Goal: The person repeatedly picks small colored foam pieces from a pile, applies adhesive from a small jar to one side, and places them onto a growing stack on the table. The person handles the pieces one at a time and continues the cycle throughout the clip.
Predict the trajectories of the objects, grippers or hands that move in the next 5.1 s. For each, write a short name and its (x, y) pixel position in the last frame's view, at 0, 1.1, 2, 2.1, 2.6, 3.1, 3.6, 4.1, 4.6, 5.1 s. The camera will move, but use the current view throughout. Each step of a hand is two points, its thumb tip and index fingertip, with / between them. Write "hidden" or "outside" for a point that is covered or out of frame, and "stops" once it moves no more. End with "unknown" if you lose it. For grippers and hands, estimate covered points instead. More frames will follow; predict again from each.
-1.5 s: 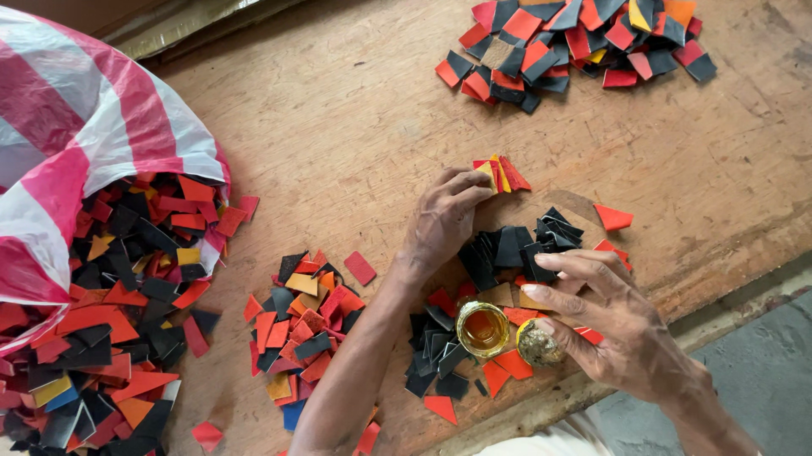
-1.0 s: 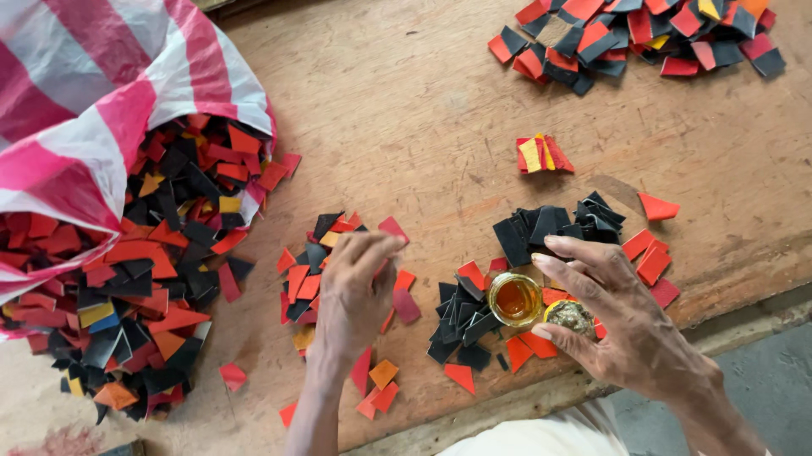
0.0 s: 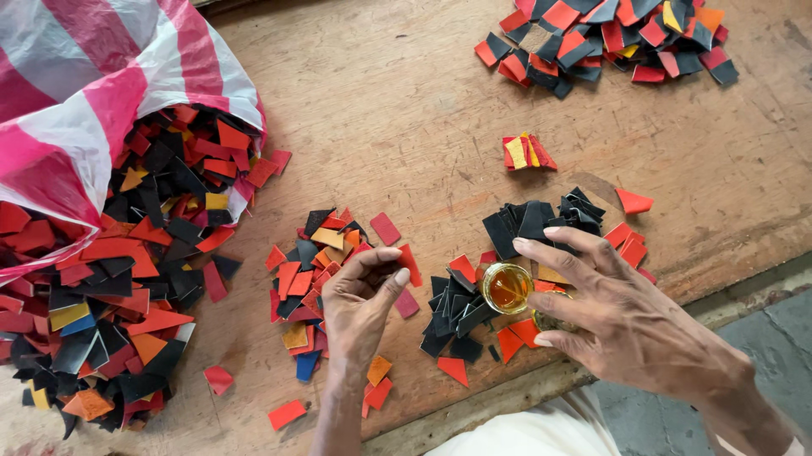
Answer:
red foam piece: (409, 263) (451, 254) (463, 259) (466, 264) (471, 271) (510, 156) stops
maroon foam piece: (406, 303) (406, 303) (406, 303) (406, 303) (406, 303) (406, 303) (406, 303) (408, 302) (394, 238) hidden
left hand: (405, 274)/(396, 253) (441, 261)/(433, 244) (452, 273)/(451, 245) (454, 276)/(454, 248) (462, 275)/(459, 247) (501, 170)/(509, 163) (429, 198)/(438, 184) (400, 314)/(403, 293) (382, 233)/(378, 216) (408, 234)/(395, 224)
right hand: (539, 348)/(522, 307) (498, 336)/(485, 261) (498, 337)/(485, 274) (489, 326)/(478, 257) (509, 281)/(511, 197) (588, 270)/(605, 200) (574, 282)/(587, 215) (543, 303)/(540, 239) (535, 305)/(533, 240) (528, 301)/(523, 243)

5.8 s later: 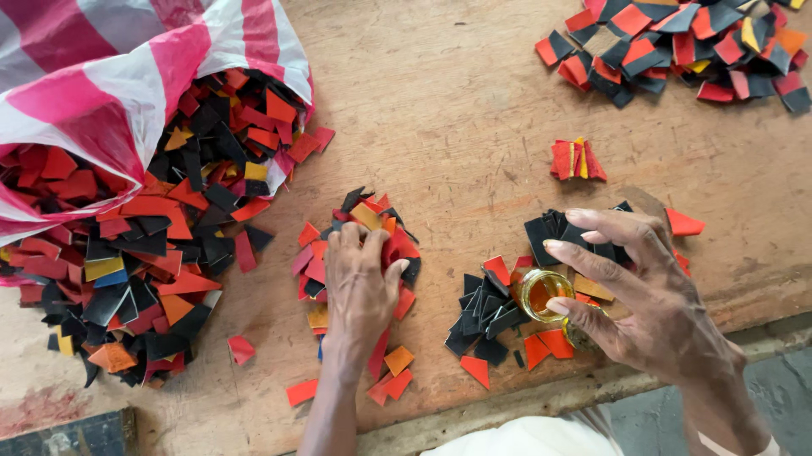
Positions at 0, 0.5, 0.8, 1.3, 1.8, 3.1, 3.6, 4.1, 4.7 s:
maroon foam piece: hidden hidden (322, 272) (292, 262) (297, 249) stops
pinkish-red rectangular foam piece: (368, 247) (318, 265) (273, 259) (277, 252) (281, 246) stops
brown foam piece: hidden (372, 235) (372, 235) (372, 235) (402, 237) (459, 254) (488, 274) (501, 281) (497, 278)
left hand: (402, 265)/(386, 237) (329, 279)/(323, 265) (280, 270)/(258, 240) (273, 271)/(270, 249) (380, 245)/(367, 213) (452, 257)/(448, 236) (472, 272)/(473, 250) (484, 280)/(490, 255) (481, 275)/(487, 251)
right hand: (551, 310)/(552, 250) (554, 307)/(554, 248) (553, 307)/(552, 246) (548, 304)/(548, 246) (545, 307)/(548, 249) (553, 345)/(534, 297) (568, 362)/(564, 295) (534, 349)/(521, 289) (519, 342)/(512, 276)

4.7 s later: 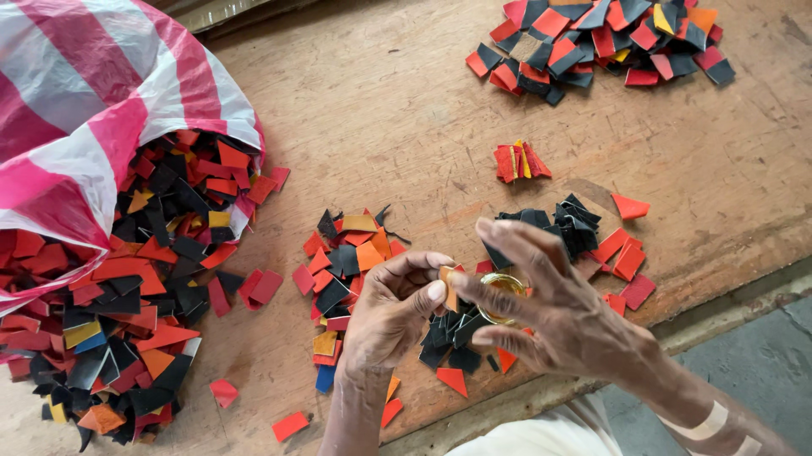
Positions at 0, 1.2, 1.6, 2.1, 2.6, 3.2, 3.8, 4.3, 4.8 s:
brown foam piece: (449, 289) (502, 166) stops
red foam piece: hidden hidden hidden (403, 254) (407, 251) (445, 273) (447, 276) (486, 173) (496, 167)
left hand: (438, 287)/(443, 262) (434, 194)/(448, 183) (368, 246)/(376, 232) (401, 265)/(394, 243) (407, 251)/(405, 237) (434, 272)/(440, 246) (436, 274)/(444, 249) (479, 189)/(488, 179) (462, 186)/(478, 179)
right hand: (478, 348)/(458, 286) (517, 361)/(499, 298) (520, 350)/(505, 302) (544, 368)/(547, 331) (524, 364)/(506, 298) (472, 344)/(454, 262) (473, 323)/(461, 256) (571, 271)/(596, 192) (546, 318)/(509, 248)

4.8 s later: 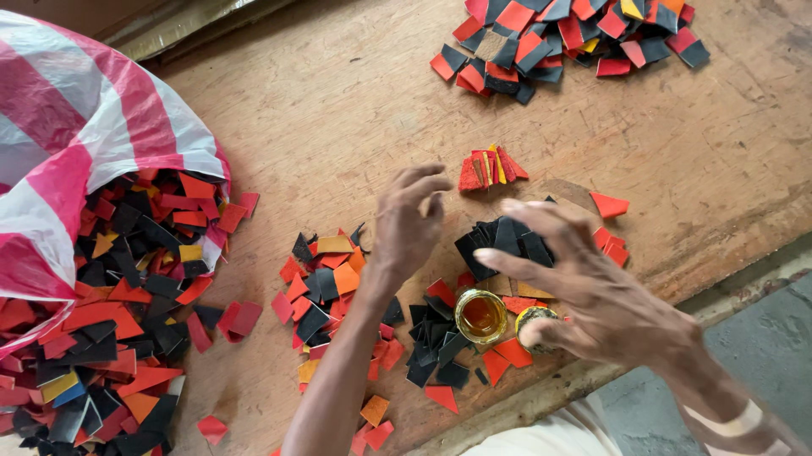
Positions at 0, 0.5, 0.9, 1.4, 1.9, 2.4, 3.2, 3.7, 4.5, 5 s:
orange foam piece: (346, 279) (346, 279) (350, 278) (353, 278) (413, 319) (417, 322) (440, 213) (469, 173) stops
left hand: (438, 195)/(454, 186) (341, 272)/(337, 258) (354, 283)/(342, 261) (359, 283)/(347, 260) (405, 313)/(404, 285) (409, 312)/(408, 284) (437, 231)/(436, 224) (459, 195)/(467, 190) (357, 272)/(356, 246) (361, 263)/(355, 252)
right hand: (527, 335)/(487, 261) (538, 349)/(521, 299) (504, 366)/(480, 310) (524, 371)/(496, 333) (456, 382)/(423, 310) (451, 378)/(423, 304) (500, 368)/(478, 325) (535, 334)/(524, 284) (511, 370)/(480, 307) (497, 357)/(474, 314)

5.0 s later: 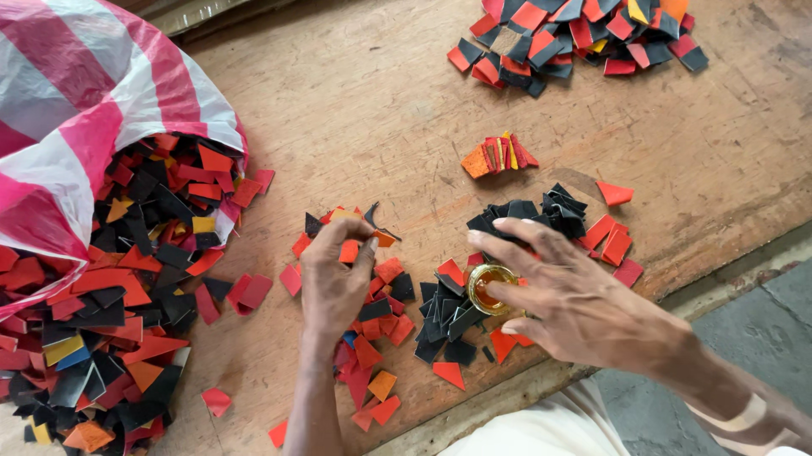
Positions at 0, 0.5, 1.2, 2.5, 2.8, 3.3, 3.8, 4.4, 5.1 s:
red-orange foam piece: (383, 238) (406, 283) (425, 290) (473, 166) stops
red foam piece: (349, 251) (349, 251) (349, 251) (349, 251) (349, 251) (349, 251) (366, 257) (404, 262) (433, 284)
left hand: (372, 243)/(367, 231) (399, 276)/(393, 254) (415, 276)/(412, 257) (471, 184)/(477, 176) (430, 197)/(435, 182) (359, 261)/(341, 243) (363, 261)/(358, 252) (406, 272)/(397, 247) (421, 284)/(425, 267)
right hand: (505, 333)/(484, 291) (510, 350)/(492, 272) (455, 344)/(429, 274) (549, 275)/(553, 198) (544, 327)/(524, 262) (502, 338)/(483, 283) (530, 334)/(507, 296) (549, 337)/(551, 263) (468, 355)/(442, 280)

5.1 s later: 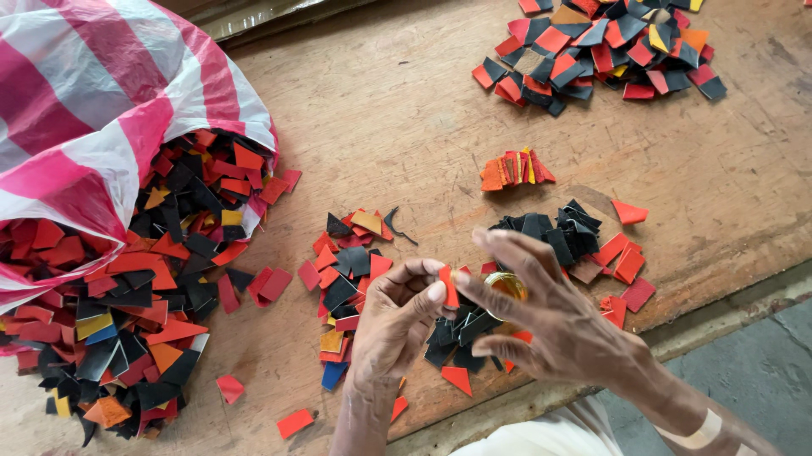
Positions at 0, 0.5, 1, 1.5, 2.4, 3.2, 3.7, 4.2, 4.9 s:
red foam piece: (448, 286) (447, 247) (492, 176) stops
red tapered foam piece: (379, 267) (379, 267) (379, 267) hidden hidden (405, 251) (449, 291) (454, 292) (474, 205)
left hand: (436, 287)/(440, 271) (440, 252)/(434, 239) (476, 189)/(485, 182) (438, 201)/(445, 187) (379, 238)/(385, 224) (403, 263)/(390, 235) (437, 288)/(443, 271) (441, 286)/(447, 268) (461, 216)/(467, 213)
right hand: (478, 358)/(457, 282) (504, 409)/(470, 341) (552, 373)/(510, 301) (556, 360)/(526, 287) (528, 363)/(514, 298) (553, 353)/(540, 310) (485, 347)/(472, 281) (476, 340)/(464, 287) (564, 280)/(580, 215)

